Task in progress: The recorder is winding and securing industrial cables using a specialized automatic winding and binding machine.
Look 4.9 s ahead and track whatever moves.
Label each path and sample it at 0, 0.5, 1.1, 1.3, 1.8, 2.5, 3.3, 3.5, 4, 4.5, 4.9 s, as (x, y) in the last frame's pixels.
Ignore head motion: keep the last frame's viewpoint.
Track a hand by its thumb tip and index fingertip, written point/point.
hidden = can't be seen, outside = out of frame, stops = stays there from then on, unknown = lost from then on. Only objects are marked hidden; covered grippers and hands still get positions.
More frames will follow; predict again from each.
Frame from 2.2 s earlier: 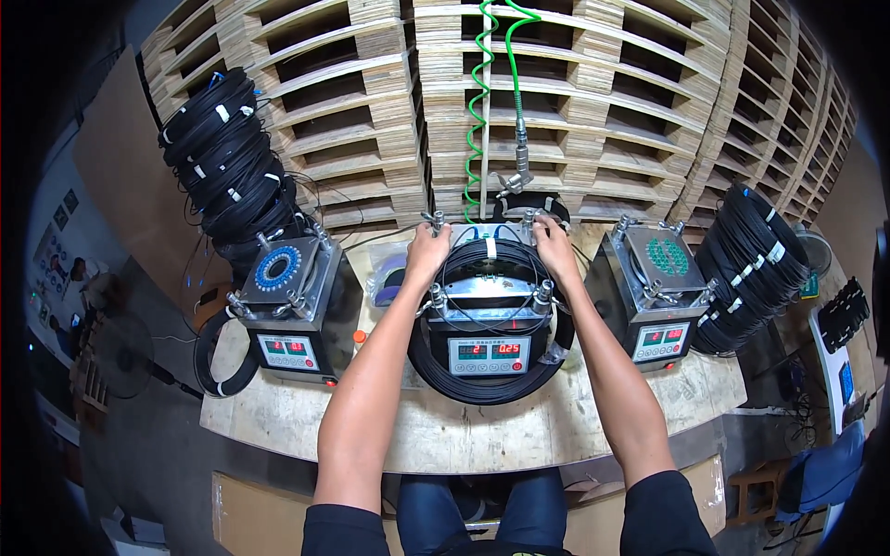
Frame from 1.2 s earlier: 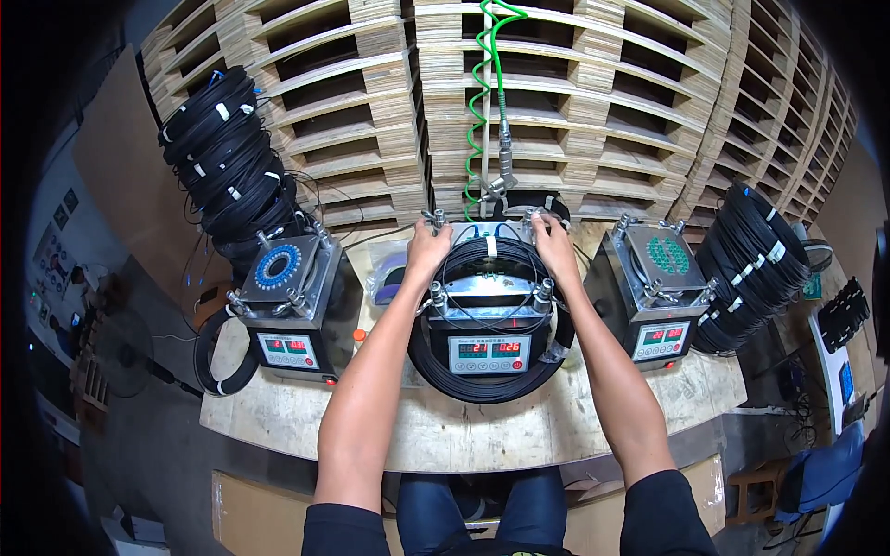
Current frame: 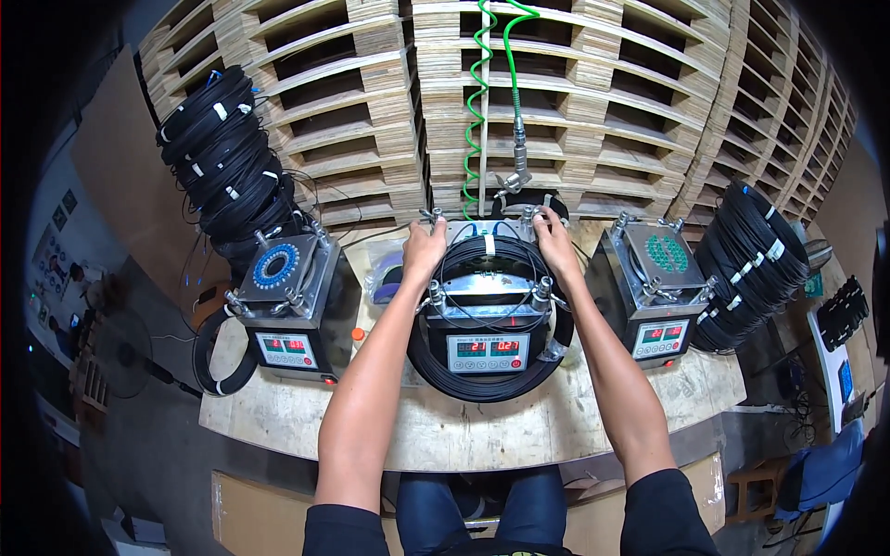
left hand: (440, 219)/(412, 221) (440, 220)/(411, 225) (440, 218)/(415, 223) (439, 218)/(410, 221) (433, 219)/(410, 220) (437, 219)/(416, 222) (435, 219)/(420, 226) (436, 215)/(415, 223) (436, 221)/(418, 223) (439, 236)/(430, 224) (431, 238)/(422, 227)
right hand: (534, 215)/(538, 209) (530, 215)/(536, 210) (527, 215)/(536, 212) (528, 218)/(535, 211) (528, 216)/(537, 213) (529, 218)/(537, 218) (531, 218)/(540, 217) (531, 220)/(540, 212) (532, 220)/(536, 213) (532, 200)/(535, 224) (523, 198)/(528, 217)

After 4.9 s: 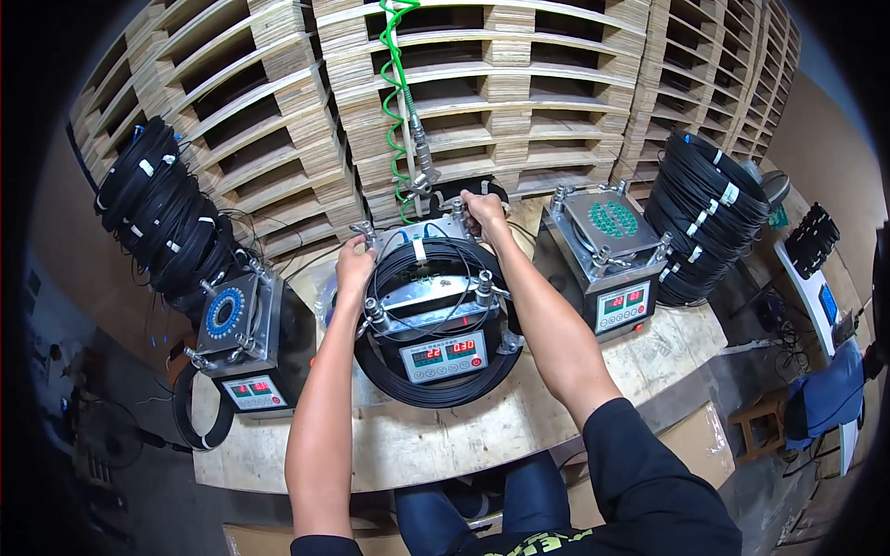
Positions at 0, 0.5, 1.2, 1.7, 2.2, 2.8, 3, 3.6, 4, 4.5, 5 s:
left hand: (374, 250)/(363, 240) (375, 249)/(364, 240) (377, 249)/(367, 238) (379, 248)/(350, 225) (357, 220)/(364, 217) (368, 215)/(372, 215) (369, 209)/(398, 217) (345, 290)/(349, 290) (365, 325)/(353, 327) (379, 330)/(367, 332) (401, 329)/(357, 305)
right hand: (460, 191)/(468, 209) (472, 194)/(467, 204) (446, 207)/(446, 189) (469, 212)/(461, 185) (482, 219)/(471, 197) (481, 218)/(472, 203) (484, 219)/(476, 203) (488, 216)/(485, 204) (506, 250)/(503, 233) (507, 281)/(514, 287) (501, 296)/(515, 281)

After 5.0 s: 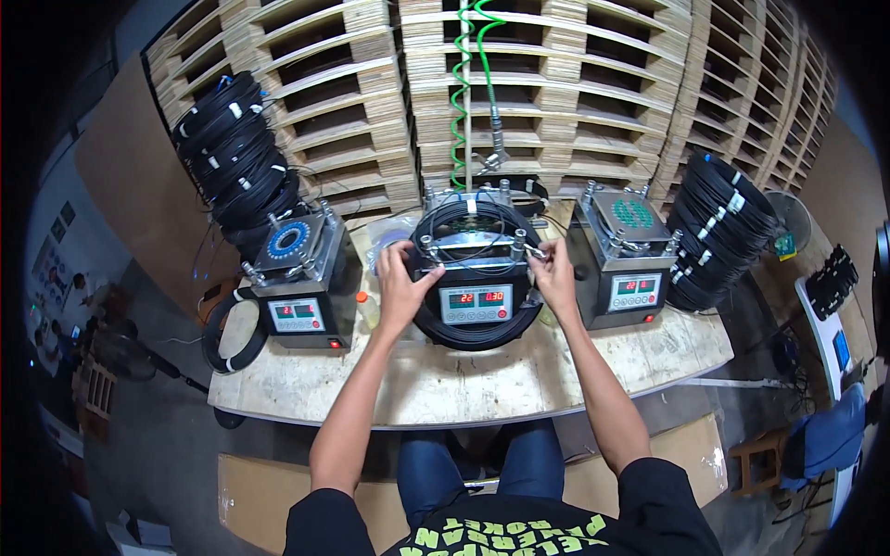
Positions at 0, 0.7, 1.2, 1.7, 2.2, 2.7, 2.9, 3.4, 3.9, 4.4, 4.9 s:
coil of black cable: (474, 275) (474, 275) (474, 275) (458, 284) (482, 275) (463, 274) (467, 274) (466, 274) (466, 271) (469, 276) (471, 277)
left hand: (437, 272)/(404, 247) (440, 271)/(403, 236) (438, 275)/(397, 243) (456, 270)/(414, 238) (452, 272)/(413, 241) (438, 193)/(441, 184) (446, 204)/(451, 197) (450, 202)/(445, 199) (386, 247)/(391, 250) (426, 314)/(426, 309) (410, 306)/(416, 304)
right hand: (524, 260)/(537, 249) (497, 266)/(499, 266) (483, 184)/(483, 178) (491, 193)/(486, 193) (486, 196)/(483, 192) (481, 194)/(488, 191) (483, 195)/(491, 194) (483, 196)/(490, 194) (540, 213)/(537, 216) (520, 295)/(513, 301) (534, 293)/(527, 295)

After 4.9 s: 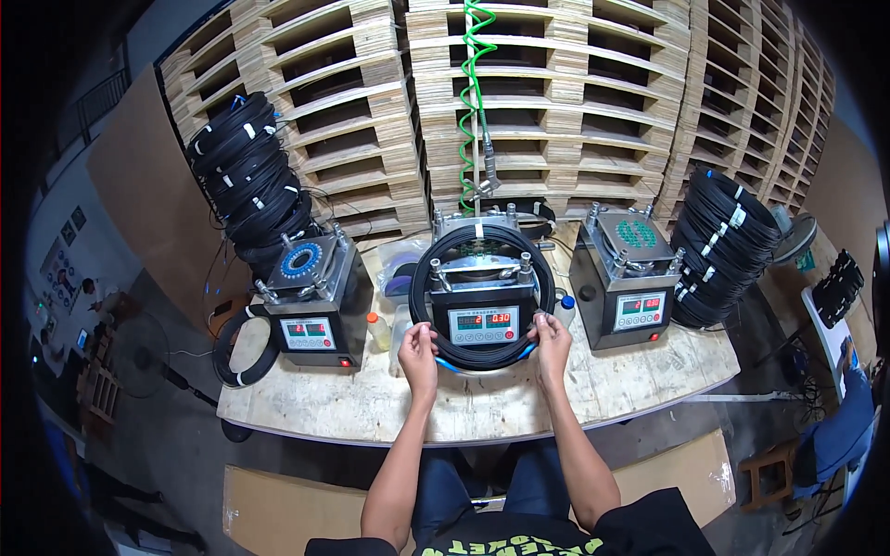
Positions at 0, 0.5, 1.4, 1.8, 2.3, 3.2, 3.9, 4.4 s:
coil of black cable: (481, 299) (481, 298) (481, 292) (480, 293) (487, 374) (490, 423) stops
square metal plate with green sockets: (478, 249) (478, 249) (478, 249) (478, 249) (478, 249) (478, 249) (475, 239) (476, 223)
left hand: (423, 327)/(428, 324) (416, 352)/(408, 338) (428, 326)/(420, 341) (417, 331)/(413, 344) (423, 421)/(413, 435) (439, 450)/(425, 460) (429, 241)/(430, 247) (449, 242)/(440, 228)
right hand: (543, 315)/(536, 317) (547, 316)/(555, 304) (538, 312)/(548, 301) (546, 302)/(552, 302) (562, 388)/(568, 385) (539, 430)/(566, 432) (517, 240)/(526, 257) (506, 211)/(511, 221)

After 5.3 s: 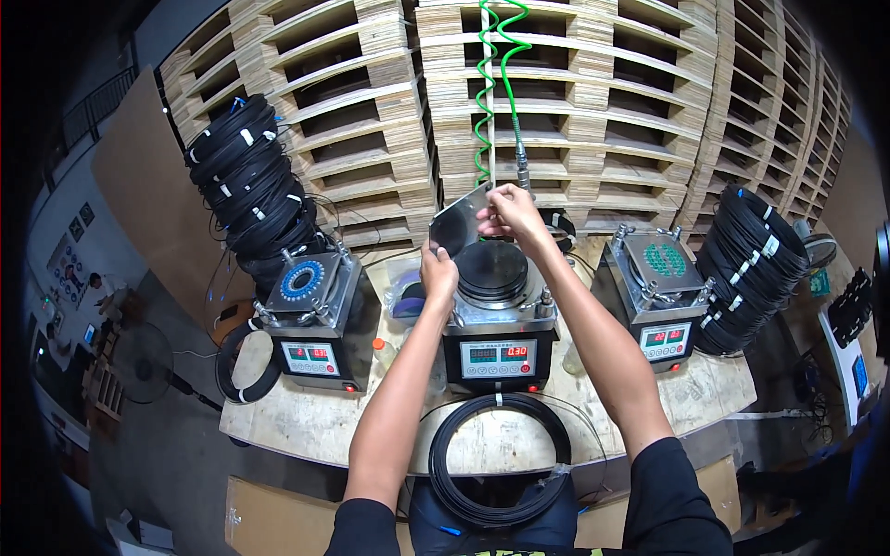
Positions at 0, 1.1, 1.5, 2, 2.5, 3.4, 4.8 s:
square metal plate with green sockets: (460, 222) (451, 215) (457, 212) (451, 215) (439, 222) stops
metal spray gun on green hose: (523, 175) (523, 175) (522, 181) (546, 188) (523, 243) (511, 252) (532, 207)
left hand: (441, 248)/(432, 241) (436, 262)/(436, 247) (435, 265)/(428, 247) (433, 264)/(425, 247) (437, 260)/(428, 245) stops
right hand: (491, 194)/(489, 199) (546, 230)/(543, 233) (516, 195)/(507, 186) (537, 192)/(552, 171) (521, 246)/(515, 237) (512, 253)/(512, 245) (529, 201)/(529, 197)

